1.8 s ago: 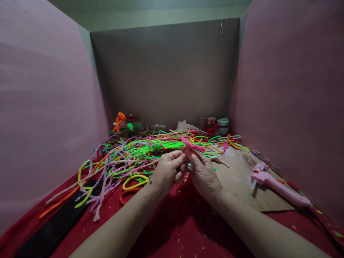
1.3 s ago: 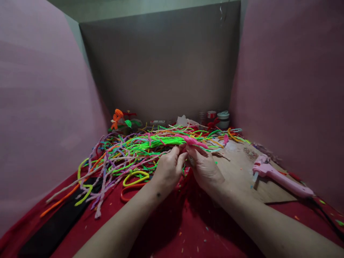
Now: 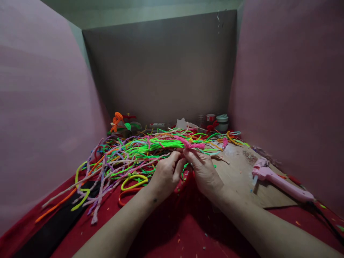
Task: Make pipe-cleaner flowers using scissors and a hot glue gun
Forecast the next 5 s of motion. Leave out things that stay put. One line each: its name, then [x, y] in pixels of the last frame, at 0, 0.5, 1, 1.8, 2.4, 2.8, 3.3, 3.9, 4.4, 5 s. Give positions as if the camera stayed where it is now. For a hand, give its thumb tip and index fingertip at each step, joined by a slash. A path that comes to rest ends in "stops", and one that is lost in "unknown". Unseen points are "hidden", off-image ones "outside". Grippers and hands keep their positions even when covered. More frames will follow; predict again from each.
pink pipe-cleaner flower: [189, 145] [189, 143] [187, 144] [195, 141] [193, 146] [192, 146] [190, 143] [191, 144] [191, 145] [196, 140]
left hand: [187, 160]/[185, 167] [185, 154]/[183, 161] [185, 156]/[185, 165] [184, 153]/[187, 156] [182, 162]/[184, 163] [184, 160]/[187, 165] [189, 155]/[187, 164] [186, 155]/[187, 162] [189, 157]/[188, 163] [187, 152]/[192, 160]
right hand: [185, 152]/[179, 151] [184, 151]/[179, 157] [185, 152]/[175, 152] [191, 145]/[184, 148] [189, 150]/[182, 151] [188, 149]/[180, 152] [187, 151]/[183, 156] [186, 150]/[184, 153] [185, 150]/[178, 151] [192, 145]/[184, 151]

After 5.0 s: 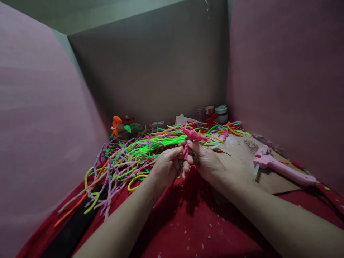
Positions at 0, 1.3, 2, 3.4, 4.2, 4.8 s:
pink pipe-cleaner flower: [192, 136] [190, 137] [187, 142] [186, 142] [186, 145] [183, 143]
left hand: [184, 148]/[191, 156] [182, 156]/[190, 161] [188, 161]/[189, 166] [182, 155]/[185, 157] [179, 163]/[182, 166] [177, 154]/[181, 155]
right hand: [189, 142]/[182, 148] [189, 142]/[181, 145] [185, 146]/[177, 149] [180, 150]/[174, 147] [180, 150]/[174, 151] [177, 154]/[173, 153]

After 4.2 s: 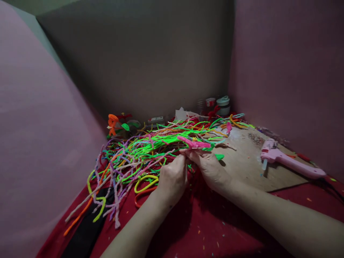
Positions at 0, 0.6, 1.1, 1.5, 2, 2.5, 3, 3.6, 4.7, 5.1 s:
left hand: [187, 163]/[190, 166] [186, 156]/[189, 156] [188, 161]/[189, 165] [185, 162]/[184, 156] [187, 162]/[185, 151] [186, 162]/[186, 157] [186, 162]/[187, 153] [181, 159]/[186, 160] [189, 163]/[185, 154] [184, 161]/[187, 163]

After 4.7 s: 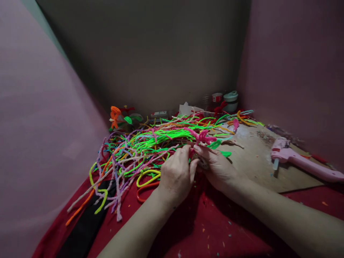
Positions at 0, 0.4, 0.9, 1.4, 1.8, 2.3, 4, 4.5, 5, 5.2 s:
pink pipe-cleaner flower: [200, 138] [199, 139] [197, 137] [200, 139] [200, 139] [203, 139] [201, 136] [200, 147] [197, 144] [198, 143]
left hand: [195, 159]/[191, 149] [189, 156]/[192, 159] [192, 153]/[192, 158] [195, 155]/[196, 158] [194, 155]/[195, 158] [195, 157]/[199, 161] [191, 153]/[198, 151] [199, 159]/[197, 188] [190, 152]/[190, 160] [190, 160]/[193, 166]

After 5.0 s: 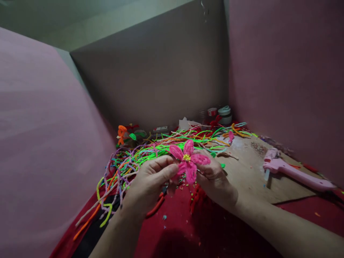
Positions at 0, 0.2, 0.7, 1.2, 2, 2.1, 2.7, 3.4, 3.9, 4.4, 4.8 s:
pink pipe-cleaner flower: [187, 158] [188, 157] [189, 156] [187, 160] [188, 157] [188, 157] [185, 162] [184, 163] [193, 148] [198, 147] [194, 148]
left hand: [179, 166]/[181, 173] [177, 173]/[183, 178] [191, 170]/[185, 180] [182, 170]/[175, 181] [182, 178]/[179, 185] [180, 176]/[178, 181] [183, 172]/[183, 173] [184, 175]/[181, 176] [176, 158]/[176, 159] [193, 166]/[195, 167] [189, 163]/[191, 169]
right hand: [189, 167]/[180, 169] [191, 164]/[184, 165] [194, 164]/[185, 166] [189, 172]/[179, 170] [188, 171]/[186, 182] [188, 171]/[187, 182] [189, 171]/[180, 170] [187, 175]/[179, 173] [189, 160]/[185, 157] [193, 156]/[192, 158] [188, 159]/[184, 159]

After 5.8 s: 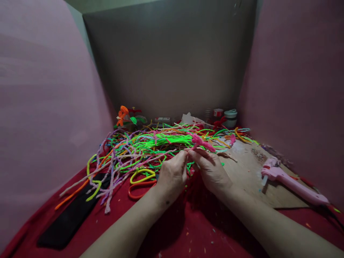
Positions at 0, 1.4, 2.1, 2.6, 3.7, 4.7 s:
left hand: [186, 160]/[192, 162] [189, 159]/[191, 162] [193, 154]/[190, 163] [191, 154]/[192, 161] stops

